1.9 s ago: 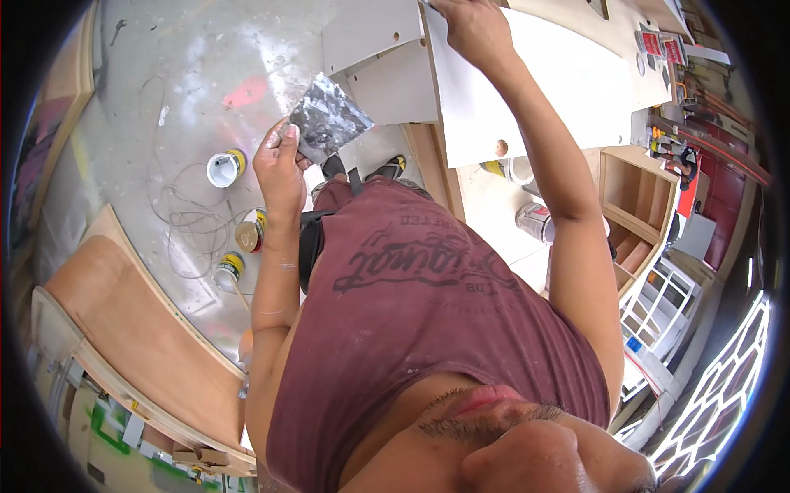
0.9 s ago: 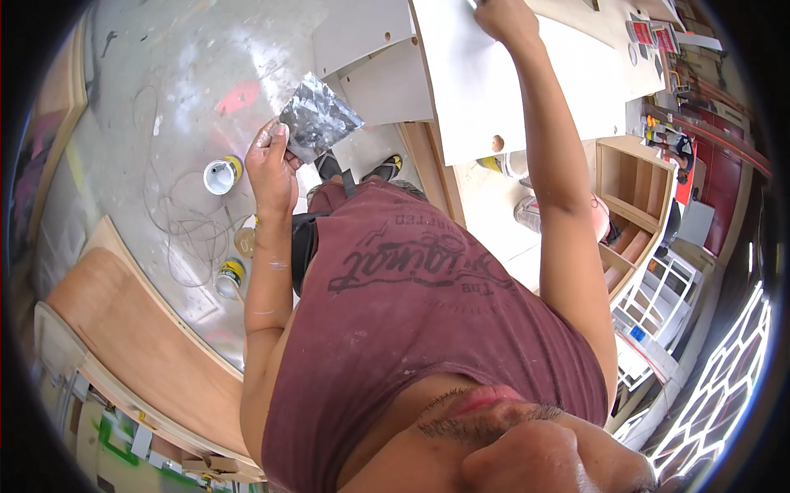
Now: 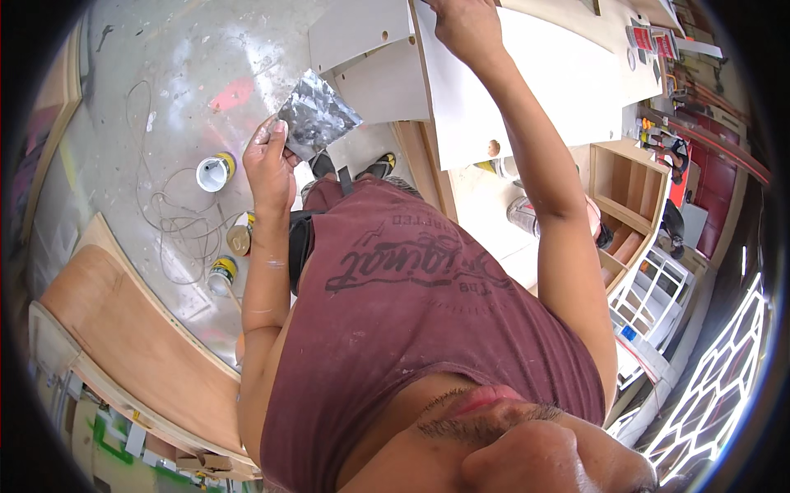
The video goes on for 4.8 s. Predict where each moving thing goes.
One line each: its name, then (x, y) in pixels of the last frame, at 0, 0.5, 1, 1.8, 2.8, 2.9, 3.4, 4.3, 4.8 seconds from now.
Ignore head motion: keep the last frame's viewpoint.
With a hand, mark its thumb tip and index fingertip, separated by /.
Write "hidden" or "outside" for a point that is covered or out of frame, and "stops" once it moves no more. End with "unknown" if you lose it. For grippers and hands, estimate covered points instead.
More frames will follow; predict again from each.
putty-smeared metal scraper: (316, 115) (321, 109) (349, 105) (379, 161) (355, 91) (364, 83) (367, 57) (500, 144) (501, 167)
putty-smeared metal scraper: hidden hidden (479, 125) (430, 132) (425, 65) (426, 103) (489, 197) (549, 162) (531, 167)
left hand: (278, 123)/(285, 111) (281, 114)/(291, 106) (317, 107)/(320, 96) (357, 148)/(362, 135) (345, 86)/(367, 76) (354, 80)/(378, 72) (356, 51)/(381, 51) (494, 147)/(487, 124) (494, 171)/(484, 157)
right hand: (445, 10)/outside (453, 25)/(434, 15) (485, 142)/(480, 122) (446, 118)/(446, 106) (455, 79)/(433, 62) (456, 123)/(434, 107) (493, 208)/(492, 191) (557, 177)/(558, 158) (526, 189)/(519, 155)

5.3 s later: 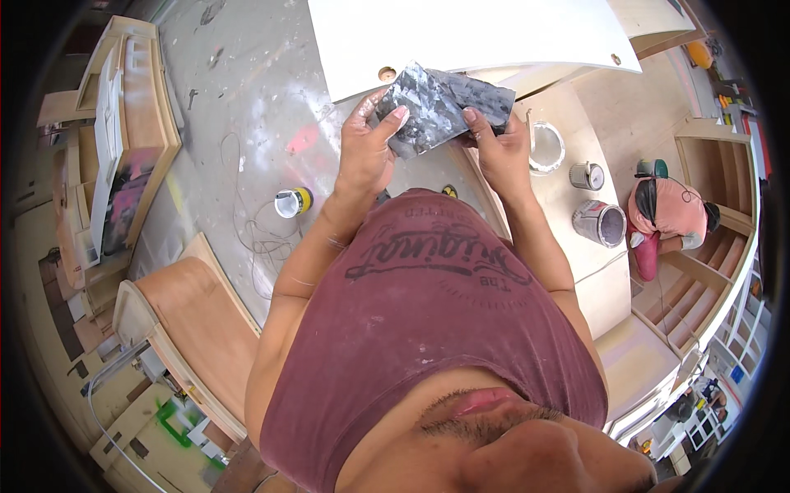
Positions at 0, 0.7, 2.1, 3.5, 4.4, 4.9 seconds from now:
putty-smeared metal scraper: (417, 111) (383, 107) (377, 113) (357, 95) (382, 104) (366, 98)
putty-smeared metal scraper: (479, 101) (432, 101) (424, 107) (428, 115) (435, 101) (450, 105)
left hand: (402, 108)/(397, 88) (367, 103)/(368, 88) (370, 110)/(370, 92) (339, 86)/(341, 71) (372, 100)/(364, 82) (353, 93)/(348, 77)
right hand: (468, 111)/(462, 99) (424, 112)/(420, 85) (415, 121)/(414, 98) (427, 116)/(439, 99) (428, 112)/(422, 94) (452, 108)/(453, 93)

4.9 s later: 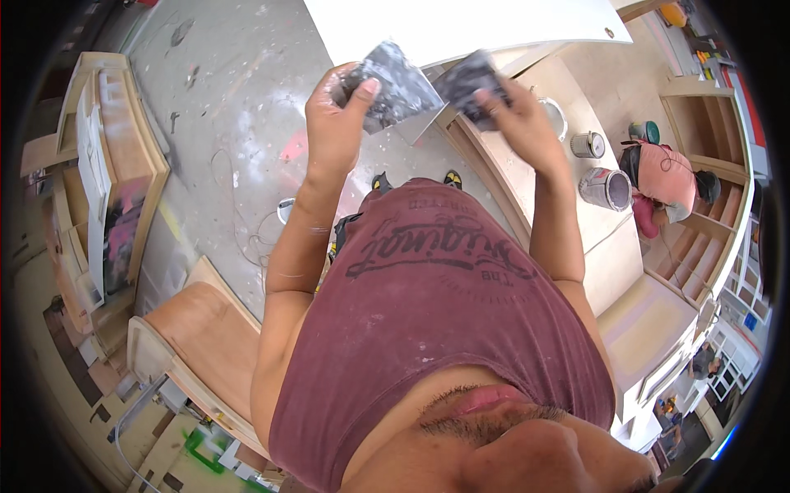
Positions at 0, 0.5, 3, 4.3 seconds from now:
putty-smeared metal scraper: (390, 88) (407, 107) (372, 134) (250, 226)
putty-smeared metal scraper: (474, 89) (451, 115) (425, 107) (302, 151)
left hand: (378, 83)/(368, 67) (412, 119)/(400, 85) (356, 113)/(373, 115) (225, 236)/(234, 228)
right hand: (479, 91)/(473, 77) (454, 96)/(461, 109) (430, 101)/(434, 94) (308, 136)/(313, 131)

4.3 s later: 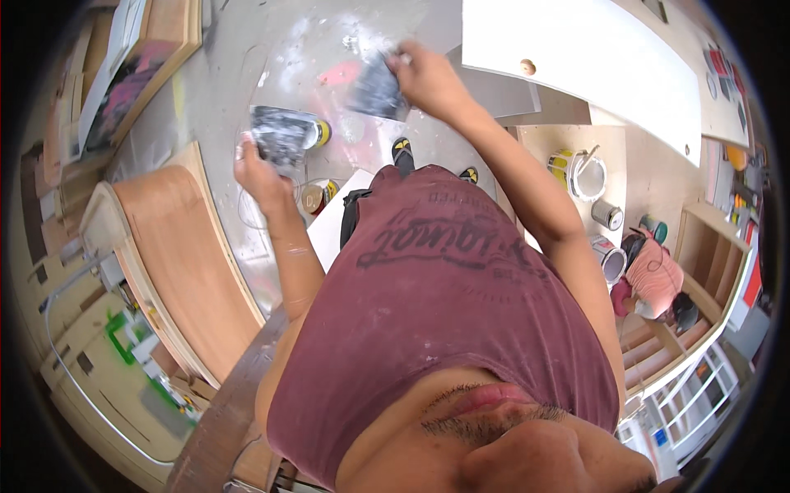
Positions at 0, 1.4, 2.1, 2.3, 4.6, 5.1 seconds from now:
putty-smeared metal scraper: (281, 137) (389, 50) (352, 47) (330, 54) (400, 82) (271, 120)
putty-smeared metal scraper: (380, 88) (597, 173) outside (343, 16) (430, 63) (290, 101)
left hand: (250, 136)/(262, 131) (426, 9)/(439, 24) outside/(391, 12) (347, 6)/(357, 17) (417, 59)/(434, 70) (281, 99)/(303, 98)
right hand: (397, 77)/(399, 74) (602, 184)/(599, 177) (666, 108)/(665, 94) (699, 160)/(699, 156) unknown

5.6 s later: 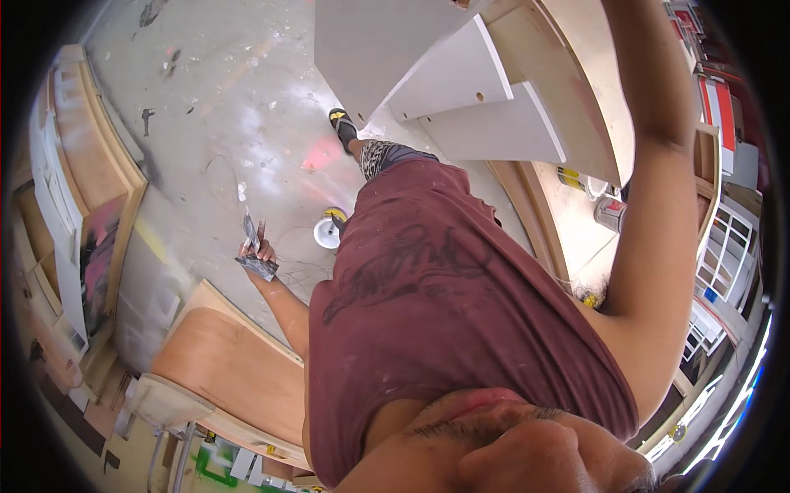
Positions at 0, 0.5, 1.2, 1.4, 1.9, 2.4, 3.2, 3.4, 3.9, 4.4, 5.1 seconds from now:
putty-smeared metal scraper: (258, 267) (201, 223) (148, 81) (159, 70) outside outside outside outside (361, 14) (471, 101) (572, 168)
putty-smeared metal scraper: (251, 232) (201, 193) (159, 59) (169, 48) outside outside outside outside (388, 34) (490, 142) (587, 189)
long white cabinet door: hidden outside outside outside outside outside (457, 2) (457, 2) (457, 2) hidden hidden
left hand: (245, 243)/(257, 226) (192, 201)/(206, 189) (149, 65)/(154, 65) (155, 50)/(165, 48) outside outside outside outside (397, 20)/(391, 29) (499, 128)/(493, 125) (592, 187)/(587, 192)

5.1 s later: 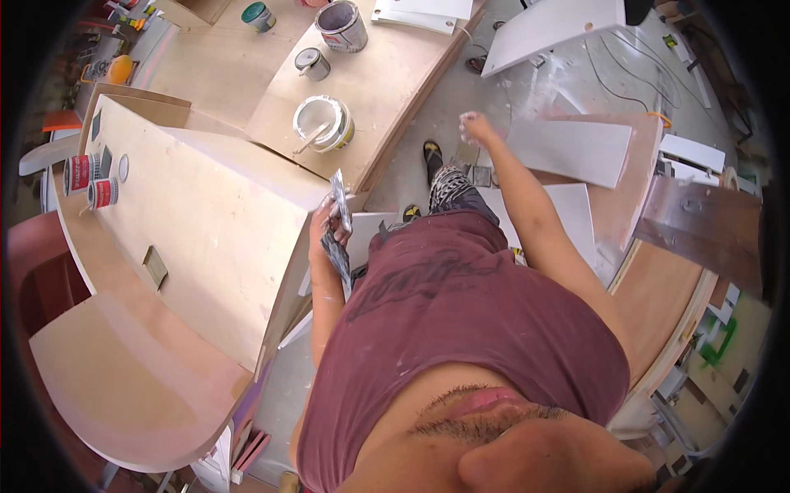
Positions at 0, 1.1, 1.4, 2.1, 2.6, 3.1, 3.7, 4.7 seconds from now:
putty-smeared metal scraper: (337, 259) (361, 144) (374, 148) (370, 129) (376, 142) (361, 139) hidden (199, 345)
putty-smeared metal scraper: (339, 203) (360, 185) (375, 188) (377, 180) (383, 186) (373, 152) (232, 309) (215, 327)
stack of small white cabinet doors: (420, 12) (420, 12) (420, 12) (420, 12) (402, 14) outside (309, 53) (268, 238)
left hand: (332, 203)/(341, 193) (351, 136)/(355, 144) (364, 136)/(370, 143) (364, 125)/(371, 131) (368, 134)/(375, 140) (346, 137)/(348, 142) (221, 334)/(223, 330) (244, 251)/(252, 240)
right hand: (457, 118)/(455, 118) (460, 4)/(467, 9) (461, 6)/(462, 13) (454, 0)/(460, 11) (430, 15)/(433, 22) outside (411, 18)/(400, 23) (339, 75)/(349, 72)

